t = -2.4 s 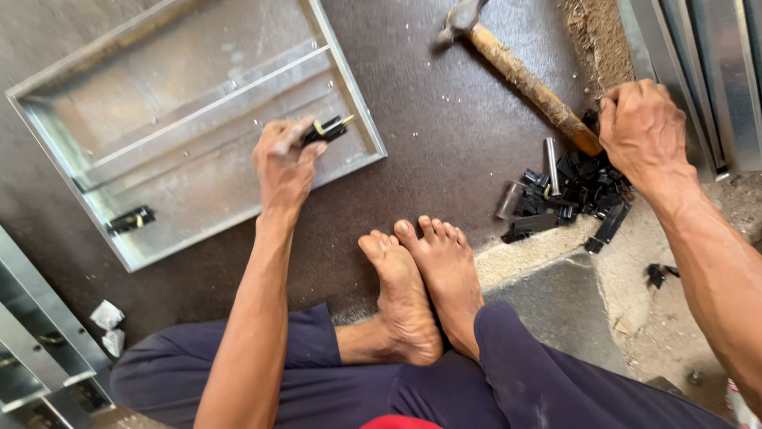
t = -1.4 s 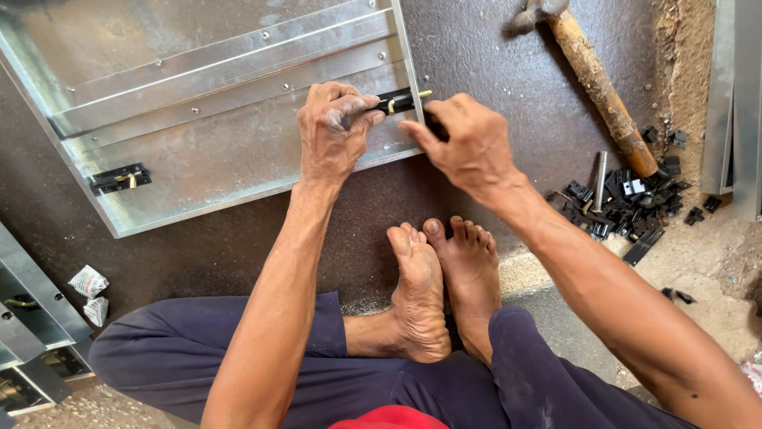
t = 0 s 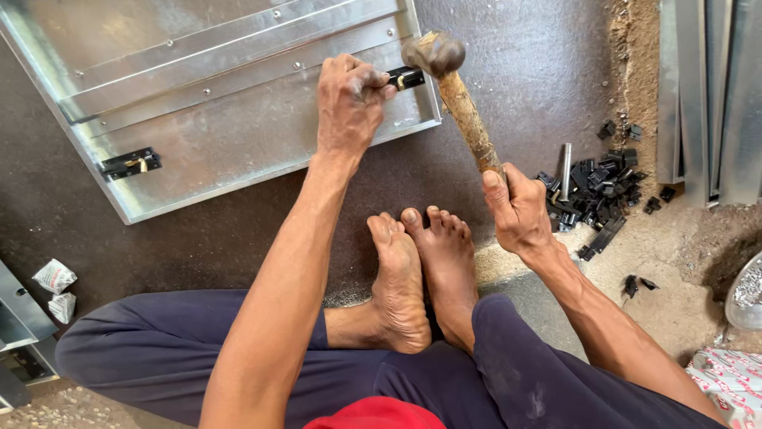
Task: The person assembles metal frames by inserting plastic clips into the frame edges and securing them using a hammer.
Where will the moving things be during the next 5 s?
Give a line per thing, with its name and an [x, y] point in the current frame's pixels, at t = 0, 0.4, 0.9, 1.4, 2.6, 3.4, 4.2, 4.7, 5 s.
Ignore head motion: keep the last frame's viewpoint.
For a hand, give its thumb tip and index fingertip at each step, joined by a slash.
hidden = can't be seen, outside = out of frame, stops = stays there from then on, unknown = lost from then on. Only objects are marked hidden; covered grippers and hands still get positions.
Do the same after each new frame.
wooden-handled hammer: [462, 110] [444, 102] [676, 99] [595, 145] [586, 128] [566, 137] [503, 97] [480, 99] [573, 165]
black latch clip with brass pin: [402, 79] [399, 78] [418, 67] stops
thin steel punch rod: [566, 170] [566, 170] [556, 180] [399, 38] [441, 74] [531, 160] stops
short thick steel cylinder: [531, 194] [531, 194] [531, 194] [531, 194] [531, 194] [465, 113] [419, 58] [417, 40] [471, 100]
left hand: [391, 85]/[384, 84] [388, 85]/[381, 82] [529, 155]/[560, 153] [423, 49]/[425, 28] [441, 83]/[439, 66] [493, 138]/[493, 115] [408, 56]/[417, 39] [414, 49]/[420, 25] [427, 79]/[432, 59]
right hand: [487, 175]/[492, 195] [475, 155]/[483, 176] [639, 193]/[608, 216] [588, 225]/[571, 247] [585, 197]/[571, 228] [574, 206]/[563, 234] [518, 172]/[515, 190] [517, 165]/[511, 174] [577, 217]/[591, 227]

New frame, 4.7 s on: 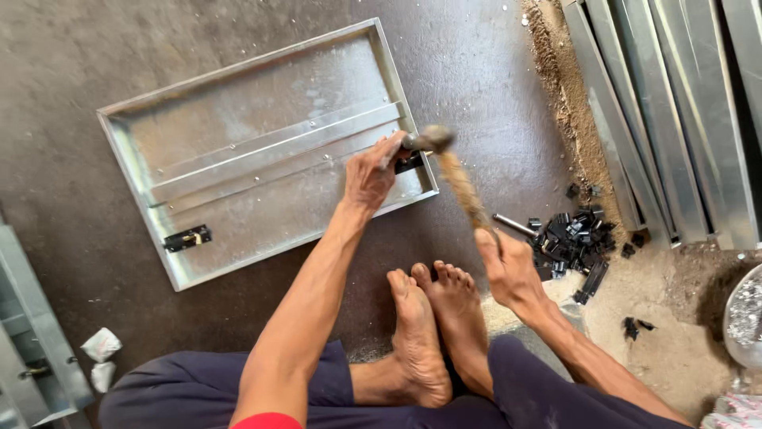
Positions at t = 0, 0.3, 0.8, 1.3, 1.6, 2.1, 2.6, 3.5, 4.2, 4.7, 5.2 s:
wooden-handled hammer: [457, 185] [545, 232] [538, 245] [538, 245] [538, 245] [537, 245] [446, 190] [442, 198] [553, 175] [469, 177] [487, 210]
rectangular sheet-metal frame panel: [269, 153] [269, 153] [269, 153] [277, 147] [262, 141] [264, 168] [262, 162] [257, 159] stops
black latch clip with brass pin: [408, 162] [408, 162] [408, 162] [411, 128] [410, 98] [403, 145] stops
short thick steel cylinder: [406, 144] [452, 185] [495, 190] stops
left hand: [404, 151]/[407, 134] [416, 172]/[418, 158] [385, 211]/[370, 196] [365, 189]/[345, 189] [368, 170]/[348, 169] [376, 212]/[368, 203] [374, 212]/[370, 205] [384, 205]/[374, 197] [385, 140]/[361, 136] [383, 140]/[360, 124] [395, 138]/[367, 126]
right hand: [496, 234]/[494, 242] [561, 277]/[576, 286] [579, 180]/[578, 177] [440, 194]/[454, 170] [426, 187]/[445, 151] [551, 278]/[568, 274] [471, 246]/[480, 265] [468, 240]/[478, 260] [497, 245]/[493, 251] [480, 239]/[478, 253] [508, 250]/[523, 240]

